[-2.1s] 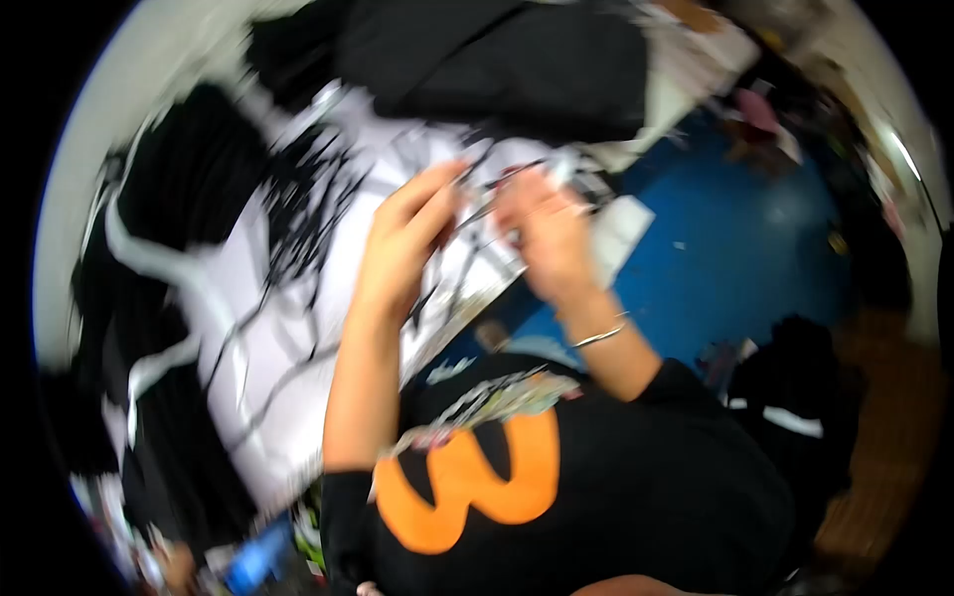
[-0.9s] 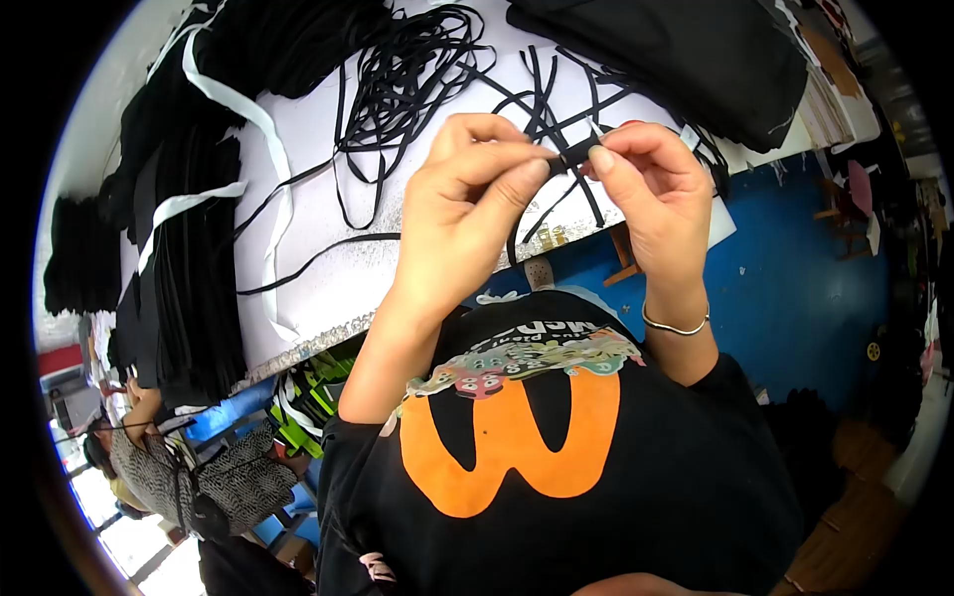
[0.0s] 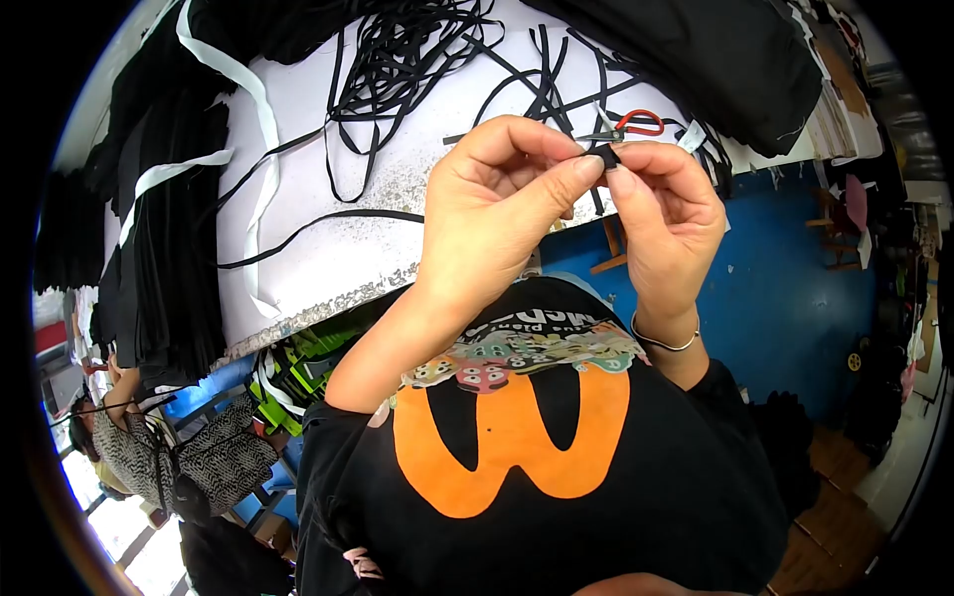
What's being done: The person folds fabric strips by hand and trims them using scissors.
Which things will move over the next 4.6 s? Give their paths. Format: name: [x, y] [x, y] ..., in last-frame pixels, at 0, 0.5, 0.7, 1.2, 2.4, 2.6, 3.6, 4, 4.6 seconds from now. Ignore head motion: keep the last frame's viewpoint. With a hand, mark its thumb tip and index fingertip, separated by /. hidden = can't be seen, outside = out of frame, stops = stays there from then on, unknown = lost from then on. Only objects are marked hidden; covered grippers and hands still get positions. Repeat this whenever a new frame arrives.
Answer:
long black fabric strip: [602, 155] [605, 153] [598, 154] [636, 104] [654, 45] [664, 111] [592, 178] [590, 186] [574, 183]
left hand: [588, 170]/[576, 155] [579, 145]/[574, 146] [599, 179]/[602, 184] [563, 183]/[565, 215] [473, 172]/[476, 169] [461, 172]/[465, 167] [553, 185]/[585, 163] [578, 208]/[581, 203] [564, 196]/[555, 173]
right hand: [611, 177]/[617, 153] [622, 158]/[621, 143] [615, 165]/[609, 148] [732, 28]/[719, 32] unknown

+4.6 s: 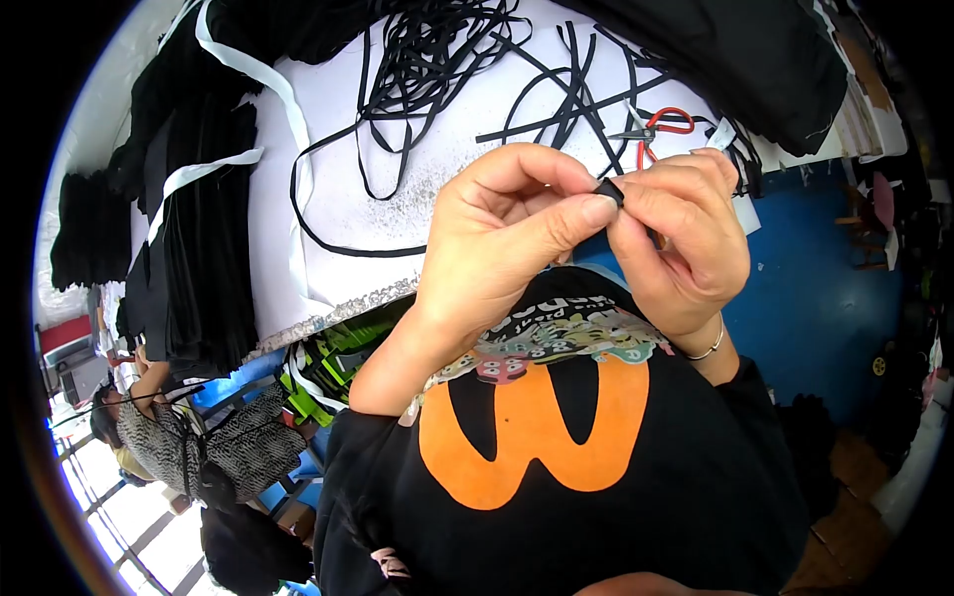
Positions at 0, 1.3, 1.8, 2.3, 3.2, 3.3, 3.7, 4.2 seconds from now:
red-handled scissors: [653, 131] [653, 131] [653, 131] [653, 131] [624, 160] [623, 154] [613, 112] hidden
long black fabric strip: [608, 194] [574, 179] [548, 163] [469, 183] [419, 167] [405, 169] [410, 156] [463, 111]
left hand: [599, 208]/[590, 184] [576, 190]/[577, 153] [546, 157]/[541, 160] [447, 151]/[456, 153] [329, 120]/[347, 111] [307, 122]/[327, 113] [358, 98]/[364, 90] [459, 130]/[460, 126]
right hand: [614, 210]/[619, 194] [587, 204]/[587, 178] [621, 164]/[611, 119] [663, 156]/[671, 128] [612, 165]/[645, 155] [622, 158]/[651, 148] [588, 115]/[586, 93] [496, 109]/[475, 89]

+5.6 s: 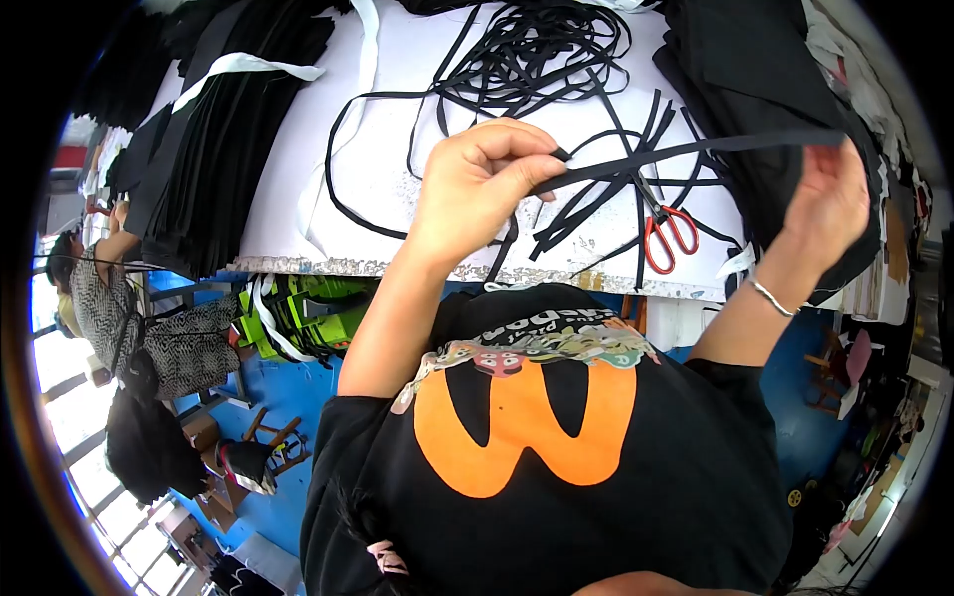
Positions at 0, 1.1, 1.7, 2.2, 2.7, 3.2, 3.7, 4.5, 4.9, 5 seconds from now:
long black fabric strip: [678, 150] [543, 193] [555, 179] [636, 127] [487, 244] [657, 129] [669, 138] [685, 180] [696, 190] [696, 179]
left hand: [556, 167]/[554, 163] [545, 202]/[545, 198] [529, 214]/[537, 226] [497, 214]/[509, 226] [456, 180]/[567, 78] [504, 219]/[514, 236] [458, 206]/[484, 197] [475, 215]/[495, 214] [476, 256]/[497, 248] [482, 250]/[496, 234]
right hand: [847, 143]/[839, 132] [577, 188]/[584, 180] [610, 105]/[622, 135] unknown

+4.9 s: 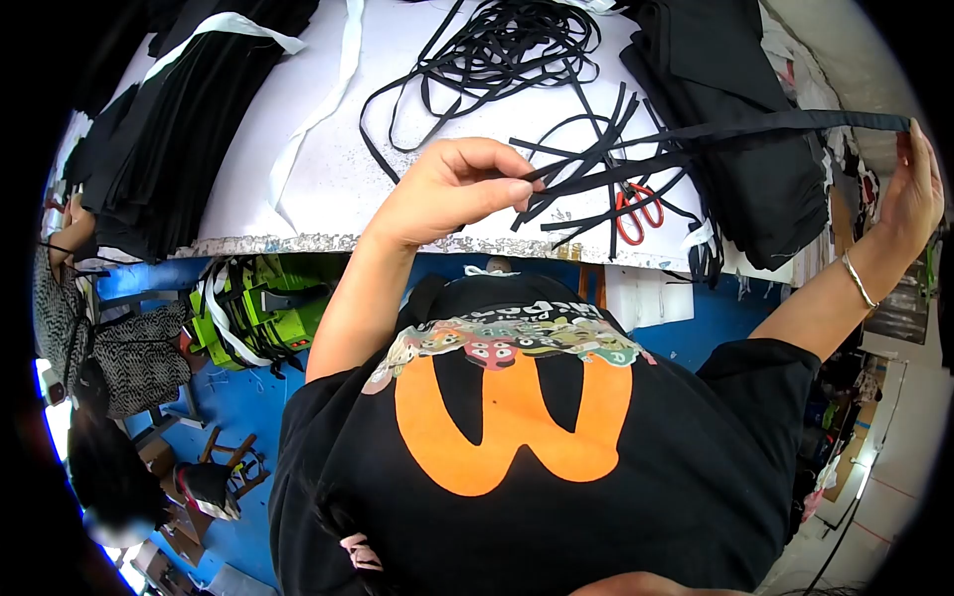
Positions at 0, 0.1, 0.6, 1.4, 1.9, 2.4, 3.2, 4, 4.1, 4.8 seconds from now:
red-handled scissors: [630, 200] [630, 200] [630, 200] [630, 200] [630, 200] [630, 200] [630, 200] [657, 202] [659, 208] [663, 242]
long black fabric strip: [708, 131] [707, 123] [713, 136] [697, 136] [670, 116] [665, 117] [475, 168] [443, 176] stops
left hand: [514, 185]/[534, 178] [524, 177]/[534, 165] [620, 109]/[633, 51] [525, 193]/[536, 209] [469, 142]/[475, 135] [461, 128]/[462, 120] [311, 211]/[311, 209] [324, 218]/[324, 219] stops

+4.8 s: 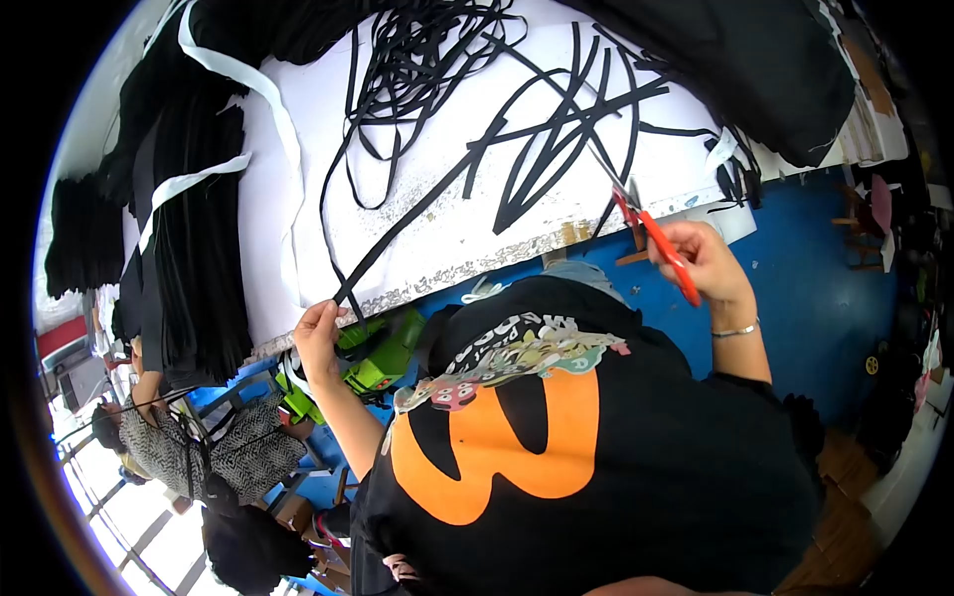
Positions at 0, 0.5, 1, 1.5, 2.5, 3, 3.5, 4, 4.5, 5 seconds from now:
red-handled scissors: [639, 221] [583, 236] [480, 275] [429, 319] [465, 294] [455, 348] [434, 317] [487, 249] [546, 224] [636, 210]
long black fabric strip: [417, 210] [409, 210] [380, 264] [339, 290] [363, 322] [343, 323] [349, 339] [360, 322] [381, 254] [432, 222]
left hand: [332, 305]/[334, 302] [320, 300]/[324, 298] [304, 349]/[309, 344] [274, 340]/[283, 334] [289, 387]/[297, 380] [286, 363]/[291, 353] [295, 393]/[304, 383] [252, 460]/[256, 462] [239, 375]/[242, 368] [291, 311]/[297, 310]
right hand: [662, 268]/[654, 254] [608, 280]/[606, 233] [507, 235]/[469, 285] [451, 277]/[421, 329] [502, 255]/[439, 296] [484, 317]/[444, 359] [464, 283]/[415, 328] [530, 220]/[460, 244] [594, 219]/[514, 216] [681, 233]/[590, 200]

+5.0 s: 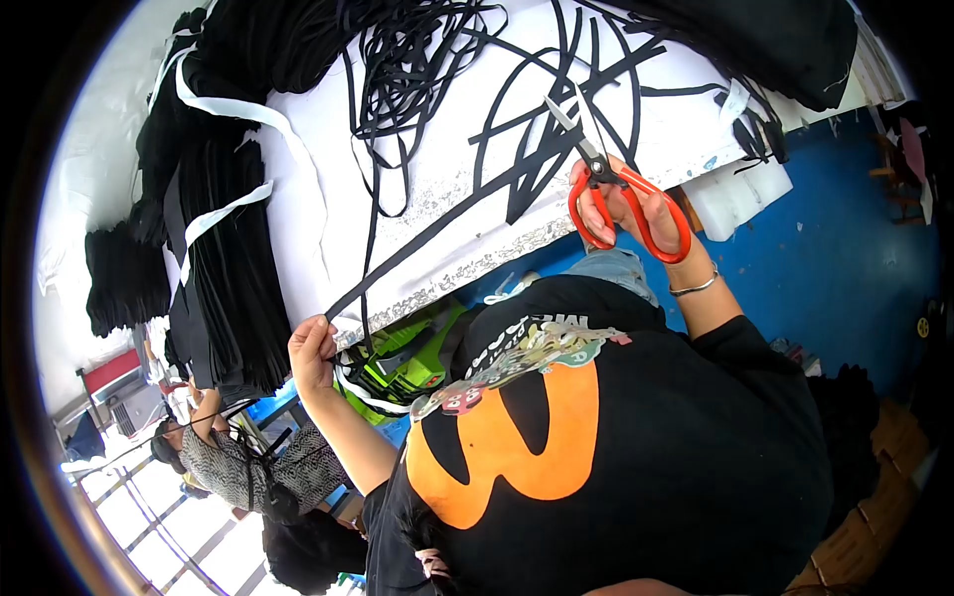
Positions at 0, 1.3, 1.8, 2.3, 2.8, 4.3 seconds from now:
red-handled scissors: [607, 179] [604, 112] stops
long black fabric strip: [444, 221] [263, 317] [240, 347] [267, 361] [261, 361] [230, 305]
left hand: [319, 321]/[325, 319] [249, 327]/[244, 318] [252, 376]/[235, 354] [257, 378]/[229, 376] [253, 373]/[236, 372] [258, 338]/[221, 333]
right hand: [667, 197]/[574, 177] [277, 330]/[240, 296] [261, 337]/[247, 336] [294, 348]/[288, 341] [285, 365]/[278, 353] [248, 301]/[222, 295]

